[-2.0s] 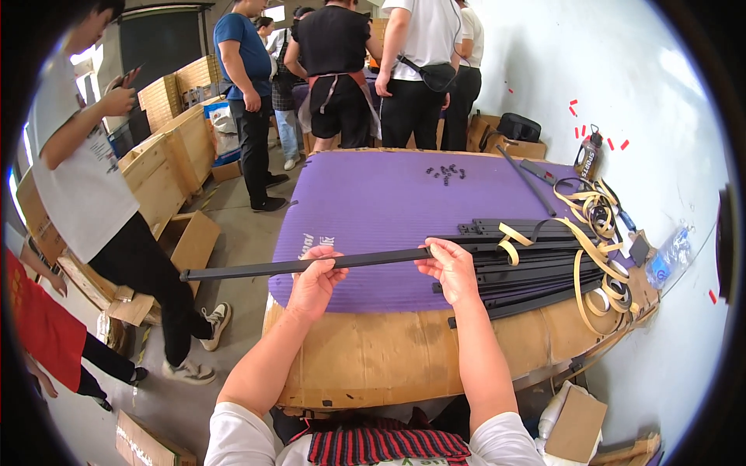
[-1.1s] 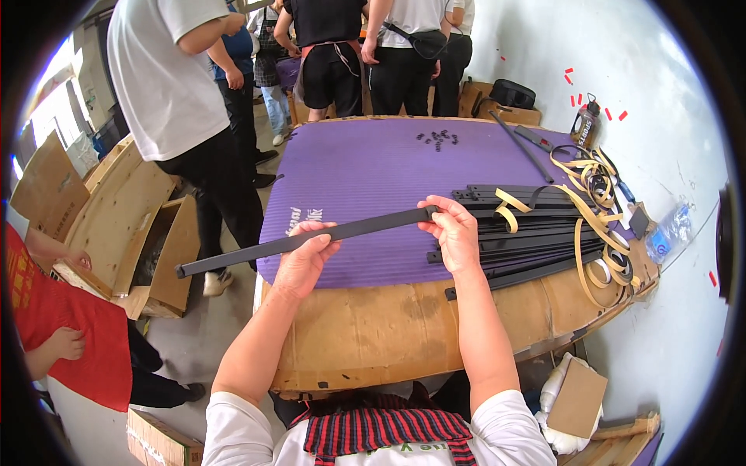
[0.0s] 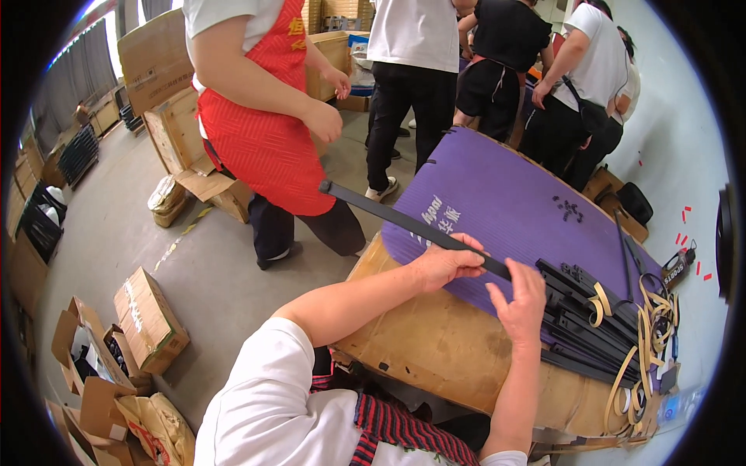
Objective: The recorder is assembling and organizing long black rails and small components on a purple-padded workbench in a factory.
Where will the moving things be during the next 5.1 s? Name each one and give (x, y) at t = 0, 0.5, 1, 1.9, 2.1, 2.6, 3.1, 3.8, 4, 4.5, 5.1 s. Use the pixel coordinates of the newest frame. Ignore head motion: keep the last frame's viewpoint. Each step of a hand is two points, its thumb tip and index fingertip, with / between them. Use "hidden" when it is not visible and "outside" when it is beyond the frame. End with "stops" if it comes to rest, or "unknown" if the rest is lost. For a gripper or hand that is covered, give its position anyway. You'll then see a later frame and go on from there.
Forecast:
long black rail with end fittings: (449, 241) (487, 245) (483, 256) (487, 292) (467, 296) (464, 293) (463, 295) (464, 295) (462, 294) (465, 295) (471, 299)
left hand: (480, 258)/(478, 248) (403, 177)/(419, 181) (376, 179)/(386, 180) (463, 229)/(470, 214) (450, 432)/(461, 428) (422, 432)/(427, 430) (462, 426)/(472, 426) (469, 429)/(474, 429) (473, 430)/(480, 429) (471, 426)/(481, 423) (459, 433)/(468, 431)
right hand: (497, 283)/(511, 266) (519, 291)/(531, 284) (514, 298)/(527, 290) (485, 303)/(495, 295) (467, 309)/(478, 297) (470, 313)/(483, 303) stops

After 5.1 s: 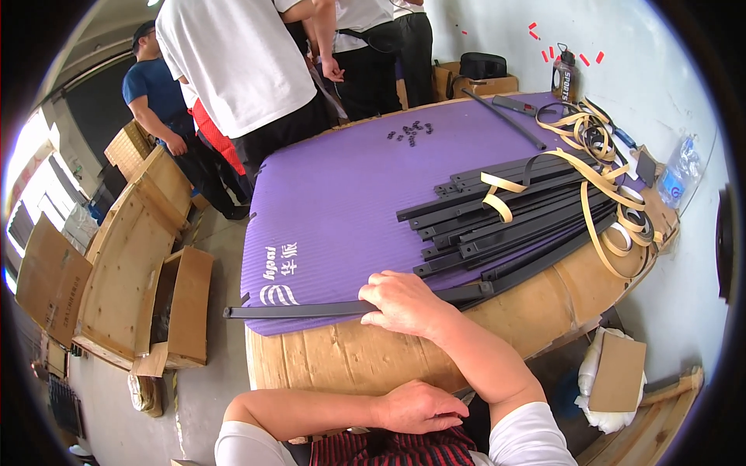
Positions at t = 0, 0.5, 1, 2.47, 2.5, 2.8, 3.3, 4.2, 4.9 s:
long black rail with end fittings: (357, 308) (352, 304) (347, 300) (352, 291) (353, 291) (344, 278) (355, 287) (332, 281) (328, 281)
right hand: (367, 319)/(373, 303) (369, 313)/(375, 300) (365, 308)/(371, 292) (368, 302)/(368, 280) (368, 305)/(368, 282) (364, 299)/(364, 277) (368, 303)/(367, 279) (345, 294)/(346, 275) (342, 295)/(340, 274)

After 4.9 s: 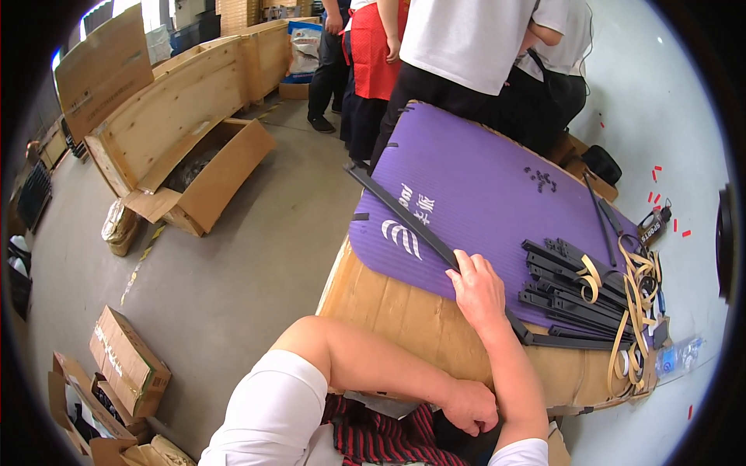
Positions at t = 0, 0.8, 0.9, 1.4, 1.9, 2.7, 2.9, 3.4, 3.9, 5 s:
long black rail with end fittings: (445, 253) (442, 256) (446, 256) (444, 257) (448, 260) (454, 192) (496, 207) (475, 200) (458, 189) (454, 190)
right hand: (450, 273)/(459, 254) (444, 271)/(454, 255) (448, 270)/(460, 254) (446, 268)/(457, 262) (450, 271)/(461, 269) (465, 211)/(469, 194) (552, 250)/(552, 243) (525, 227)/(527, 223) (492, 210)/(493, 203) (508, 344)/(516, 330)

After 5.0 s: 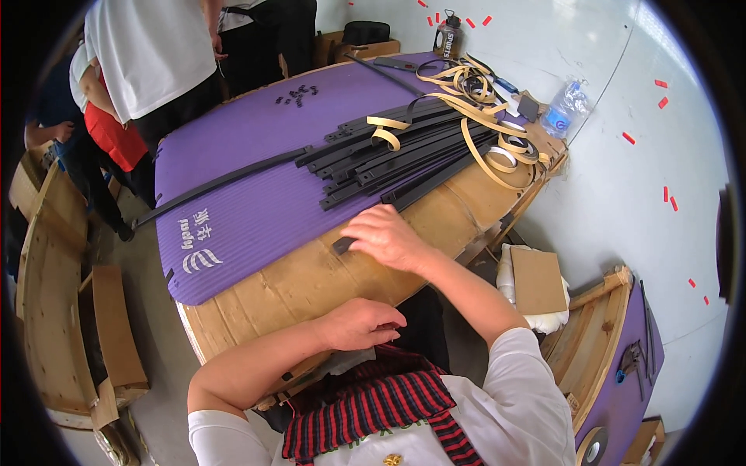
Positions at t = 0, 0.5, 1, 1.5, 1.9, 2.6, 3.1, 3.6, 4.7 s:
long flat black rail: (429, 186) (394, 210) (398, 204) stops
left hand: (395, 338)/(403, 325) (405, 342)/(411, 332) outside (392, 300)/(375, 293) (392, 293)/(378, 288) (369, 292)/(369, 280) (361, 280)/(358, 268) (356, 276)/(354, 262) (359, 274)/(356, 263)
right hand: (355, 248)/(347, 232) (328, 267)/(322, 251) (327, 263)/(321, 246) (249, 180)/(248, 167) (238, 164)/(241, 164) (246, 234)/(244, 223) (361, 150)/(364, 148) (374, 169)/(375, 159) (312, 173)/(314, 163)

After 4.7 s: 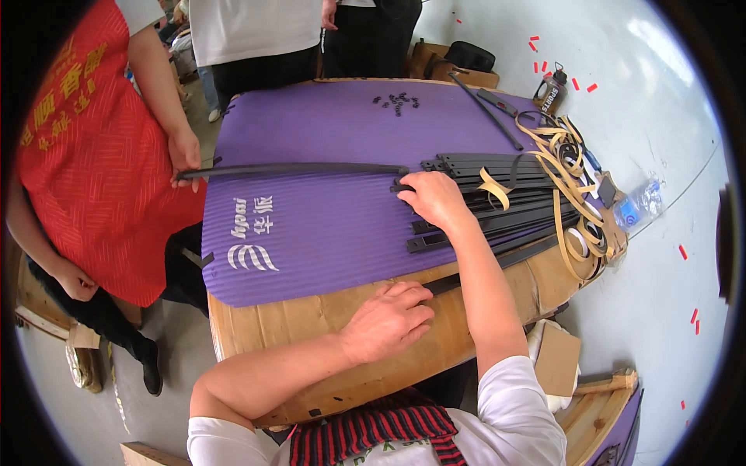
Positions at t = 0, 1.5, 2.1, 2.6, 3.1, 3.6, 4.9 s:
left hand: (425, 327)/(426, 316) (404, 302)/(415, 287) (409, 307)/(420, 294) (409, 303)/(416, 287) (402, 294)/(403, 279) (435, 284)/(434, 271) (431, 283)/(430, 270)
right hand: (402, 200)/(407, 189) (532, 228)/(534, 220) (463, 243)/(473, 219) (454, 247)/(467, 230) (451, 240)/(466, 223) (474, 227)/(485, 222) (486, 222)/(488, 221)

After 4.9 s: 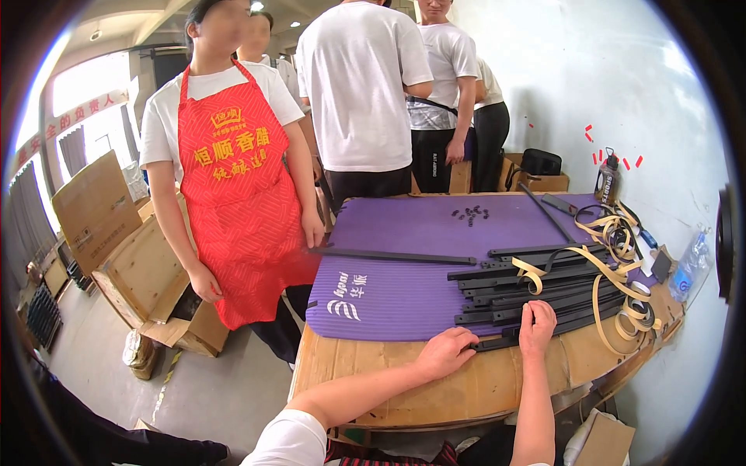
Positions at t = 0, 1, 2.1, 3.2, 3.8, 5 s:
left hand: (473, 352)/(474, 342) (475, 354)/(478, 342) (475, 357)/(477, 347) (476, 356)/(478, 348) (476, 357)/(478, 349) (412, 263)/(408, 252)

